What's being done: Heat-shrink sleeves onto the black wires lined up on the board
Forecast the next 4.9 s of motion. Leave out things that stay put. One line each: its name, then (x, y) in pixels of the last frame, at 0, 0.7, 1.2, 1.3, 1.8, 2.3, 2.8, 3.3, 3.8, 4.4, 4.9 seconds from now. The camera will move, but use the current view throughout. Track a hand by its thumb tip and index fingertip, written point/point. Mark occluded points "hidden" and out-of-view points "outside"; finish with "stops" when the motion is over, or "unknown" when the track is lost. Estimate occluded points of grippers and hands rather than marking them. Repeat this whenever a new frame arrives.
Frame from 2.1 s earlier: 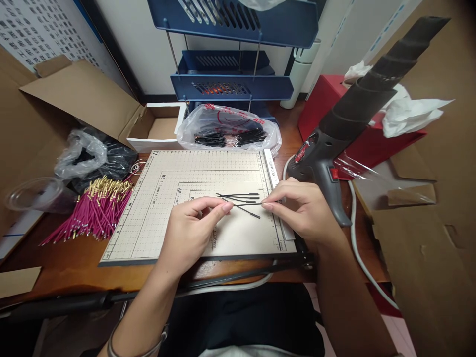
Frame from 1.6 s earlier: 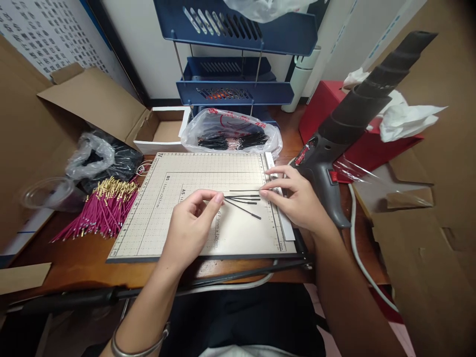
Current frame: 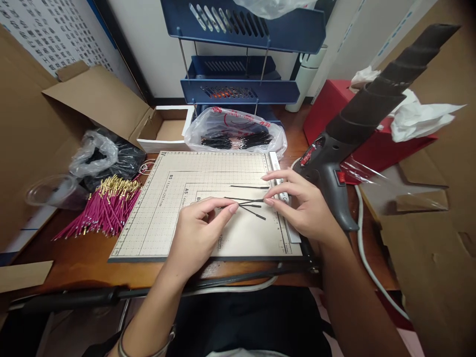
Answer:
black wire with sleeve: (247, 201) (249, 206) (249, 206) (249, 206) (249, 216) (251, 215) (250, 187) stops
black wire with sleeve: (242, 198) (242, 198) (242, 198) (242, 198) (242, 198) (242, 198) (242, 198) (242, 198) (245, 201) (250, 206) (250, 206)
left hand: (237, 205)/(237, 207) (240, 209)/(238, 209) (240, 209)/(238, 211) (240, 209)/(238, 211) (239, 211)/(236, 222) (241, 211)/(237, 222) (234, 202)/(232, 197) (235, 204)/(233, 203) (230, 200)/(228, 198) (237, 207)/(237, 209) (238, 207)/(238, 209)
right hand: (266, 198)/(265, 202) (265, 205)/(263, 210) (263, 208)/(262, 211) (265, 208)/(263, 213) (263, 218)/(266, 224) (265, 215)/(269, 222) (266, 192)/(265, 193) (267, 191)/(266, 194) (264, 198)/(262, 200) (264, 205)/(261, 206) (261, 208)/(258, 212)

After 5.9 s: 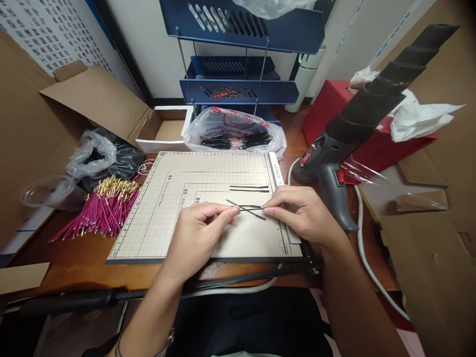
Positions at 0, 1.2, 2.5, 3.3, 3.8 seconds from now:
black wire with sleeve: (249, 209) (247, 194) stops
left hand: (238, 209)/(239, 221) (233, 202)/(233, 205) stops
right hand: (263, 209)/(264, 215) (268, 193)/(265, 197) (268, 193)/(264, 196) (268, 188)/(264, 191) (267, 193)/(264, 197)

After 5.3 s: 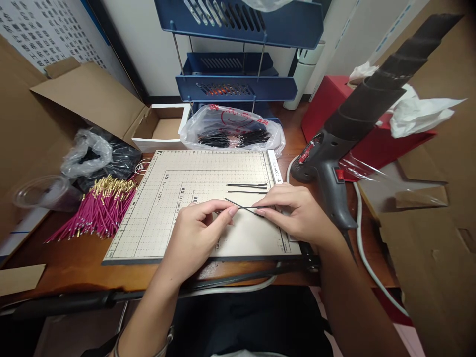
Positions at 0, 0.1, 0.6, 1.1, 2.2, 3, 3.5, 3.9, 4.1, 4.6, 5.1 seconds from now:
black wire with sleeve: (245, 207) (245, 207) (245, 207) (246, 207) (248, 217) (246, 220) (244, 220) (247, 220) (247, 219) (247, 217) (244, 211)
left hand: (236, 209)/(237, 216) (235, 209)/(236, 215) (236, 208)/(236, 215) (237, 208)/(237, 216) (239, 214)/(238, 229) (245, 221)/(253, 225) (247, 223)/(251, 223) (246, 223)/(252, 226) (246, 222)/(252, 227) (238, 216)/(238, 227) (231, 204)/(230, 221)
right hand: (256, 210)/(251, 211) (256, 210)/(251, 211) (255, 210)/(252, 211) (256, 208)/(255, 214) (259, 218)/(267, 227) (251, 222)/(256, 230) (251, 222)/(256, 229) (251, 222)/(255, 230) (251, 221)/(254, 229) (253, 219)/(257, 226) (255, 216)/(260, 225)

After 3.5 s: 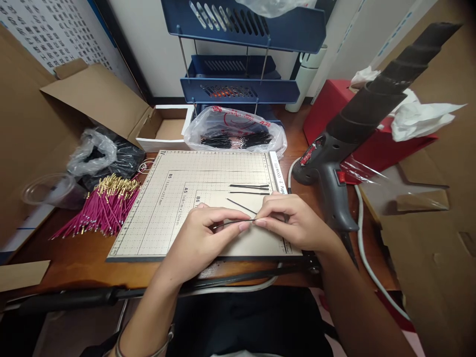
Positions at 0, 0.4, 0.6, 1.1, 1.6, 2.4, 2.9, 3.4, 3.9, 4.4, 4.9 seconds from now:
black wire with sleeve: (246, 220) (249, 220) (249, 220) (249, 217) (246, 212) (249, 197) (250, 198) (248, 198) (251, 209) stops
left hand: (249, 223)/(253, 224) (248, 223)/(254, 227) (248, 222)/(254, 227) (240, 216)/(240, 227) (233, 204)/(232, 221) (219, 189)/(222, 214) (223, 194)/(222, 218) (234, 201)/(229, 196) (243, 211)/(247, 216) stops
right hand: (253, 222)/(258, 230) (253, 222)/(257, 230) (253, 221)/(256, 229) (256, 219)/(259, 227) (257, 216)/(261, 225) (265, 201)/(264, 209) (266, 202)/(263, 202) (267, 198)/(265, 201) (262, 208)/(261, 211) stops

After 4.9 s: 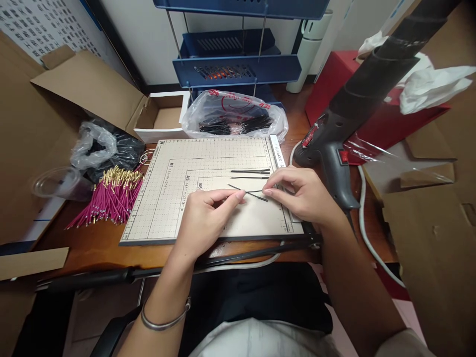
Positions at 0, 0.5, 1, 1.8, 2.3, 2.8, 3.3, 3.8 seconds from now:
black wire with sleeve: (251, 191) (252, 180) stops
left hand: (245, 193)/(247, 199) (235, 180)/(233, 175) (228, 179)/(232, 176) (232, 180)/(234, 178) (245, 194)/(247, 195) (242, 192)/(244, 194) (243, 194)/(244, 193) (239, 192)/(237, 194)
right hand: (263, 191)/(264, 195) (268, 184)/(269, 187) (266, 183)/(265, 185) (260, 191)/(263, 191) (263, 189)/(264, 193) stops

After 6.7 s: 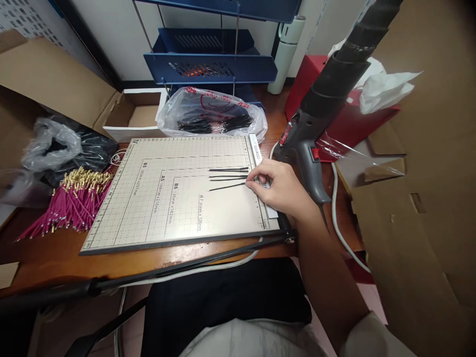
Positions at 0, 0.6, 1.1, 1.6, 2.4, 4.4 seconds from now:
right hand: (252, 183)/(249, 186) (250, 179)/(248, 181) (250, 164)/(248, 162) (240, 159)/(251, 133) (246, 165)/(250, 134) (250, 168)/(249, 137)

